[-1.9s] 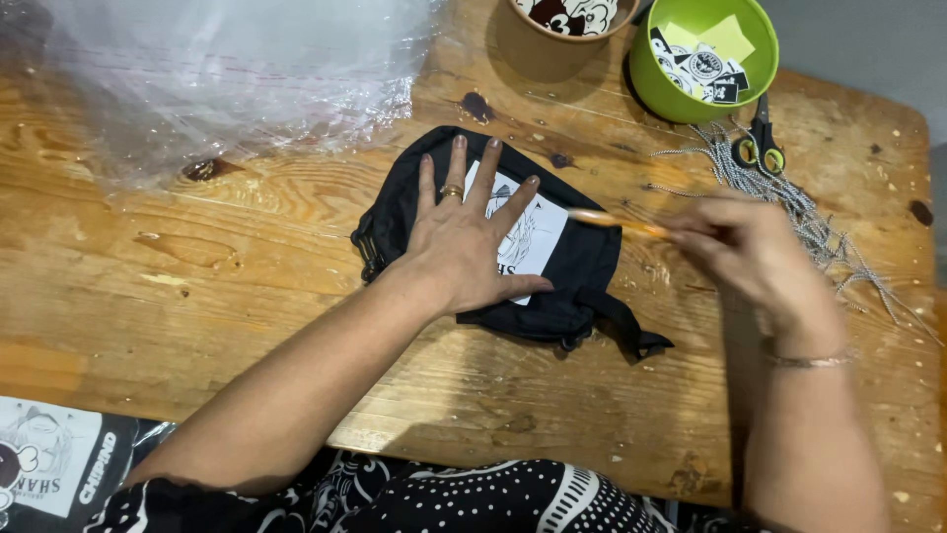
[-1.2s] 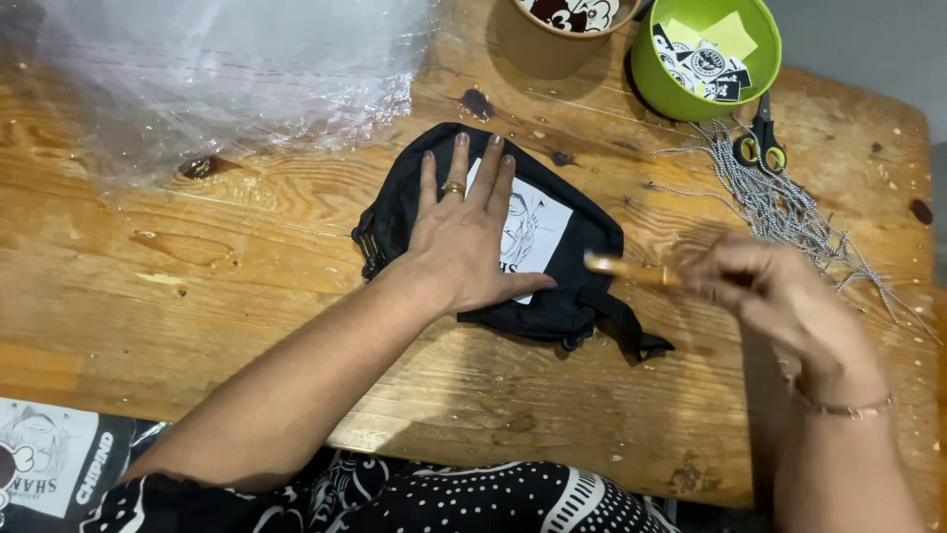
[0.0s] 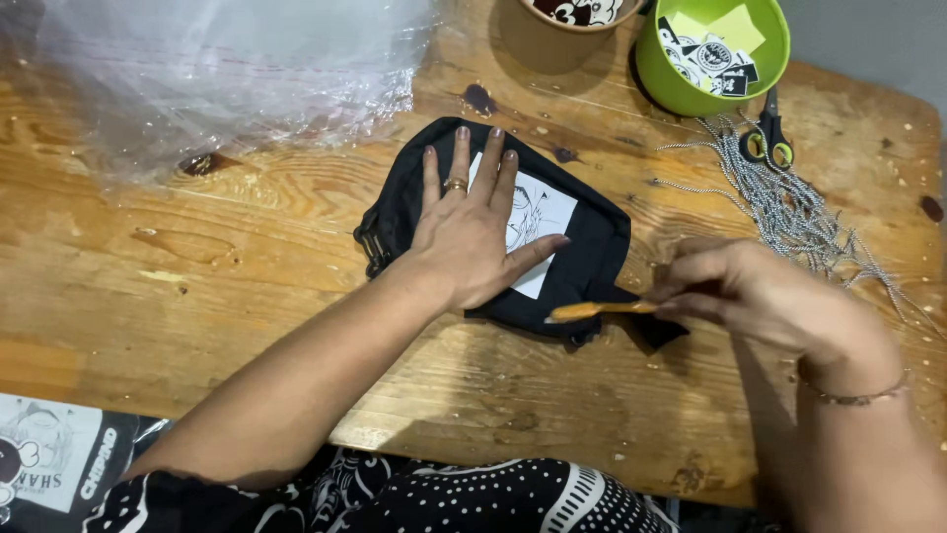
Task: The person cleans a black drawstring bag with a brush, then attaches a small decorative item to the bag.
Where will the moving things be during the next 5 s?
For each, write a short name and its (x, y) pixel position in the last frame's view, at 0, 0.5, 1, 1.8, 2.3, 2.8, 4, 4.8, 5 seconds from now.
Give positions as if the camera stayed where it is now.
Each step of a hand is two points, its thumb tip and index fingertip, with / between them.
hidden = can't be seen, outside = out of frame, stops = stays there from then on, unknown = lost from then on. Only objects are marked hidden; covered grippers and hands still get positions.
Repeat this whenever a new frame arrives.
black fabric pouch: (503, 230) (506, 228) (506, 230) (599, 174) (570, 245) (570, 241) (548, 232) (546, 229) (543, 237)
orange toothbrush: (621, 308) (648, 206) (655, 170) (861, 133) (693, 194) (679, 220) (570, 199) (554, 194) (606, 178)
left hand: (565, 237)/(513, 153) (552, 221)/(515, 156) (552, 222)/(511, 155) (478, 135)/(467, 124) (527, 248)/(493, 174) (550, 296)/(500, 148) (565, 285)/(514, 192) (565, 286)/(505, 197) (568, 284)/(502, 198)
right hand: (667, 316)/(649, 308) (684, 211)/(674, 215) (687, 189)/(675, 192) (755, 196)/(777, 169) (723, 225)/(711, 210) (715, 238)/(715, 227) (606, 244)/(582, 212) (581, 265)/(567, 214) (620, 263)/(608, 187)

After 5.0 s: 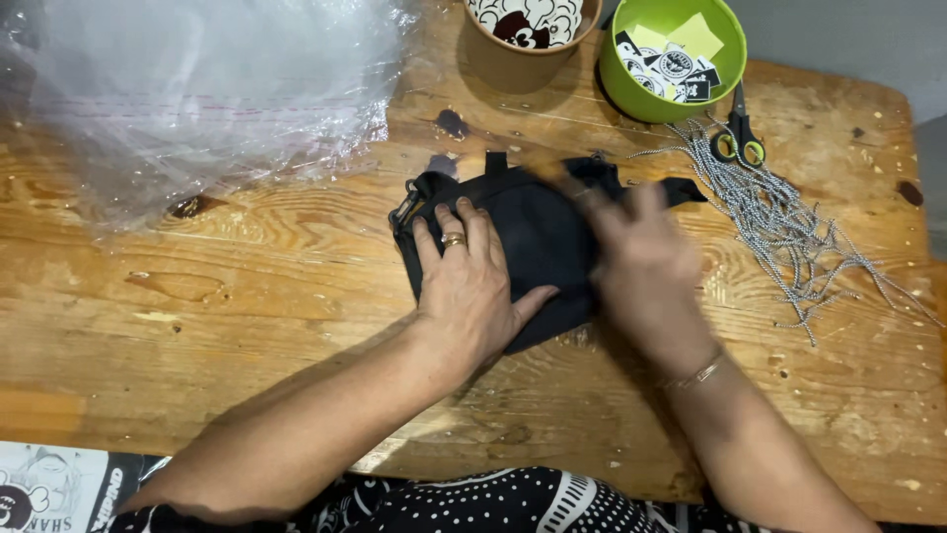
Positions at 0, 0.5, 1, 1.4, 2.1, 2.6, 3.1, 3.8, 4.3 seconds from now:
black fabric pouch: (521, 252) (518, 246) (515, 245) (516, 244) (510, 244) (512, 245) (514, 246) (511, 244) (513, 234)
orange toothbrush: (577, 190) (592, 171) (614, 199) (634, 246) (566, 200) (648, 238) (639, 225) (602, 221) (625, 237)
left hand: (550, 296)/(478, 217) (536, 289)/(461, 225) (544, 286)/(512, 194) (547, 289)/(507, 187) (549, 289)/(505, 187) (550, 289)/(506, 189) (548, 290)/(505, 191) (525, 227)/(496, 173) (507, 206)/(485, 159)
right hand: (599, 271)/(579, 198) (627, 212)/(605, 186) (636, 212)/(644, 204) (668, 254)/(666, 251) (588, 208)/(599, 215) (669, 246)/(694, 247) (667, 232)/(680, 242) (620, 230)/(644, 249) (660, 249)/(667, 249)

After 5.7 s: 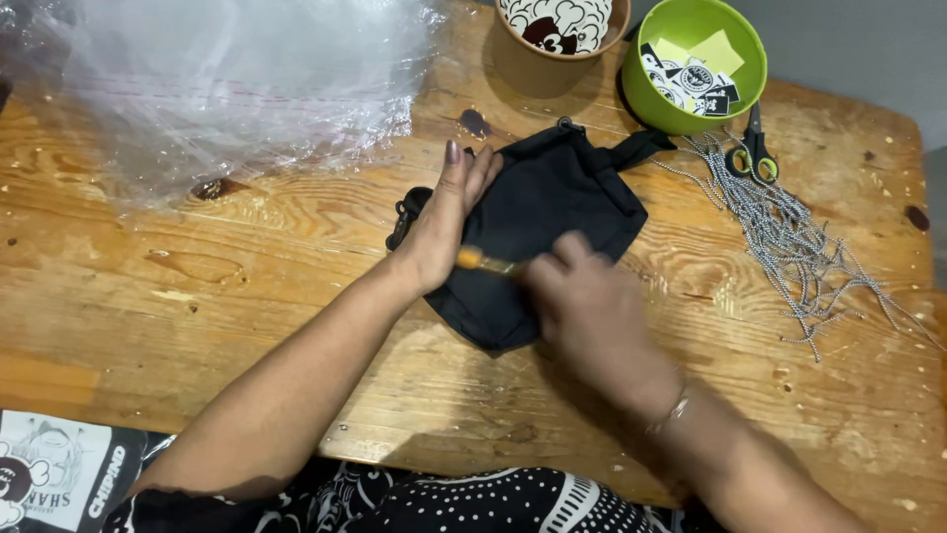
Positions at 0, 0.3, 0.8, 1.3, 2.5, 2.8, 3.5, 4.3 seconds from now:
black fabric pouch: (530, 235) (525, 233) (523, 236) (525, 240) (537, 229) (546, 230) (552, 227) (546, 233)
orange toothbrush: (509, 268) (582, 193) (582, 177) (537, 216) (572, 206) (504, 231) (507, 214) (530, 221)
left hand: (466, 154)/(501, 150) (454, 146)/(492, 146) (441, 148)/(483, 138) (384, 117)/(466, 134) (449, 203)/(440, 186) (444, 201)/(450, 187) (458, 206)/(446, 182) (460, 183)/(454, 174)
right hand: (536, 285)/(527, 281) (605, 215)/(611, 212) (608, 193)/(613, 195) (562, 236)/(567, 243) (593, 232)/(599, 220) (541, 261)/(540, 254) (549, 268)/(520, 234) (567, 271)/(541, 243)

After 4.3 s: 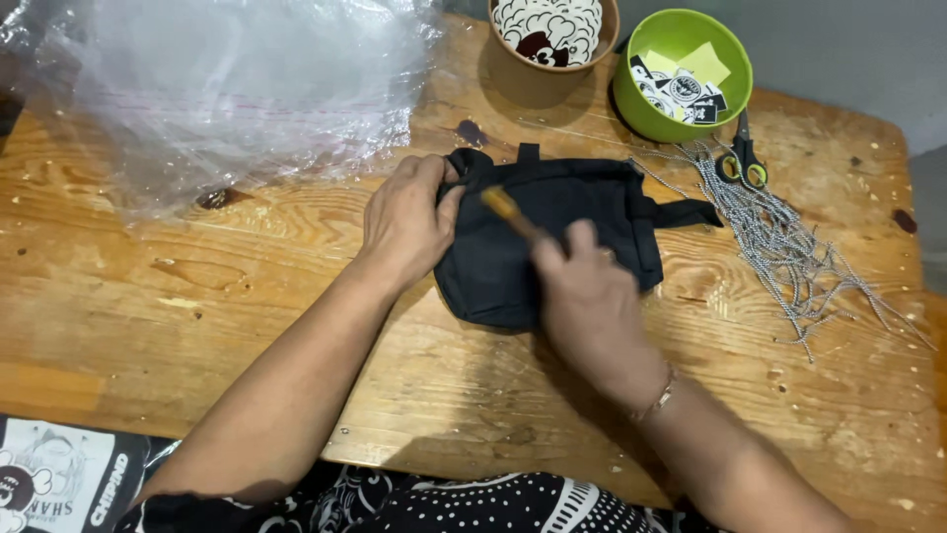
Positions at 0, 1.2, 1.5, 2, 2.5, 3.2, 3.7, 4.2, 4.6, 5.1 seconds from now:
black fabric pouch: (543, 238) (540, 244) (543, 241) (546, 254) (546, 254) (547, 264) (549, 262) (558, 274) stops
orange toothbrush: (527, 227) (519, 247) (569, 265) (612, 218) (589, 205) (590, 207) (596, 179) (525, 185) (520, 208) (500, 252)
left hand: (459, 190)/(453, 182) (462, 178)/(462, 175) (470, 172)/(454, 145) (466, 231)/(438, 230) (460, 211)/(448, 218) (481, 212)/(457, 195) (569, 291)/(561, 249) (563, 306)/(571, 251) (568, 309)/(573, 254) (562, 308)/(567, 259)
right hand: (563, 275)/(538, 248) (549, 266)/(530, 258) (610, 276)/(586, 261) (629, 249)/(630, 243) (594, 241)/(601, 208) (618, 238)/(617, 228) (612, 220)/(613, 185) (563, 194)/(546, 190) (567, 235)/(542, 215) (549, 270)/(536, 262)

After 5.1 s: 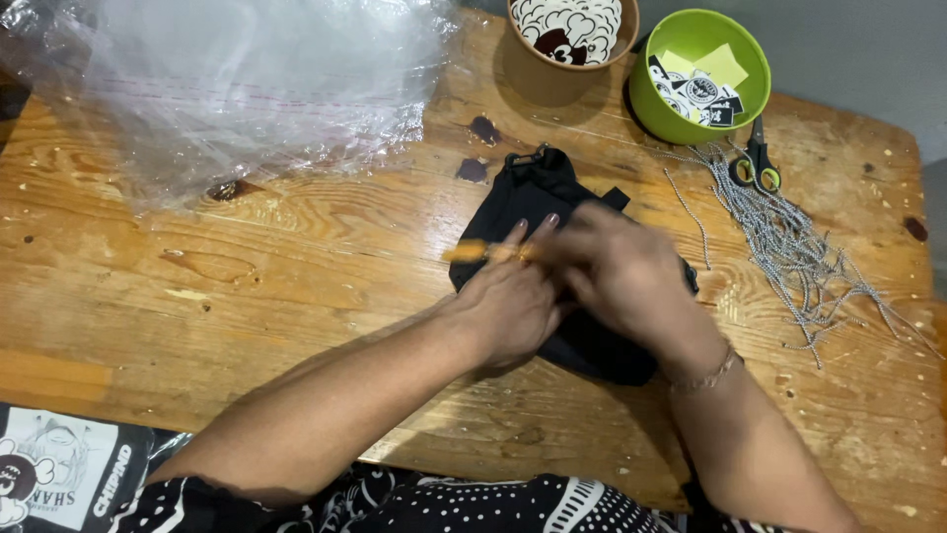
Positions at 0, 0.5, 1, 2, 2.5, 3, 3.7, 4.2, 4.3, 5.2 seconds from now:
black fabric pouch: (565, 272) (566, 268) (558, 255) (562, 254) (566, 254) (567, 248) stops
orange toothbrush: (512, 252) (580, 179) (601, 192) (598, 187) (628, 190) (646, 232) (664, 219) (654, 220) (648, 220) (568, 290)
left hand: (572, 309)/(577, 259) (577, 305)/(583, 245) (565, 279)/(555, 218) (531, 232)/(506, 171) (527, 235)/(501, 177) (543, 249)/(499, 169) (552, 270)/(497, 160) (555, 261)/(501, 159) (555, 260)/(503, 158) (540, 221)/(509, 168)
right hand: (561, 270)/(548, 263) (618, 203)/(605, 190) (636, 206)/(633, 194) (625, 206)/(621, 198) (659, 223)/(647, 191) (676, 241)/(667, 236) (698, 237)/(687, 228) (683, 232)/(671, 220) (684, 236)/(668, 221) (609, 311)/(594, 302)

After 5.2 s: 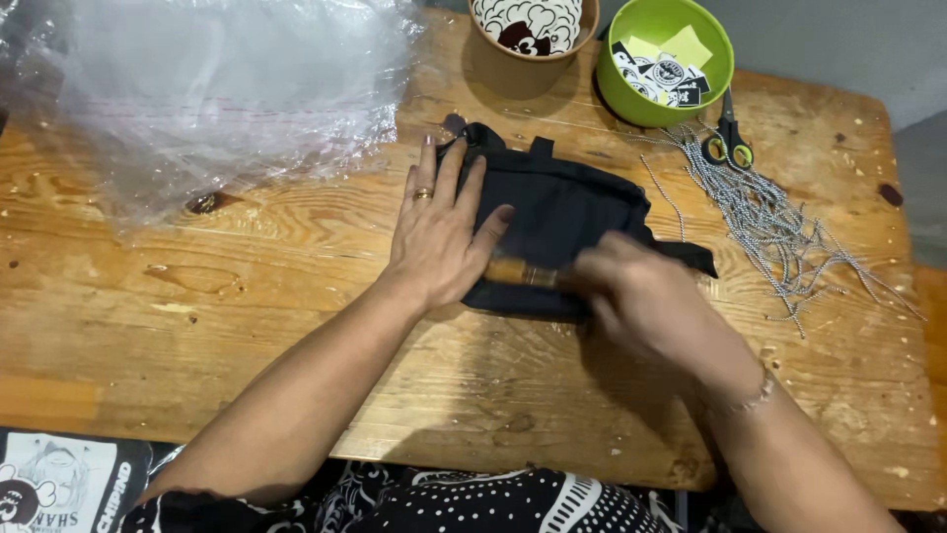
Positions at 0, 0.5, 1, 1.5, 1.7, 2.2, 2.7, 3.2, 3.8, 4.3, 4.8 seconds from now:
orange toothbrush: (547, 277) (537, 283) (526, 294) (553, 259) (589, 227) (585, 233) (601, 277) (637, 303) (636, 299) (650, 289) (648, 254)
left hand: (514, 210)/(482, 162) (525, 222)/(499, 173) (512, 210)/(500, 172) (517, 217)/(500, 174) (521, 215)/(497, 172) stops
right hand: (588, 295)/(574, 287) (575, 335)/(549, 295) (551, 332)/(537, 301) (576, 310)/(561, 275) (616, 276)/(600, 247) (611, 281)/(599, 252) (632, 314)/(618, 298) (677, 318)/(655, 301) (676, 317)/(657, 306) (687, 303)/(672, 288) (672, 278)/(667, 263)

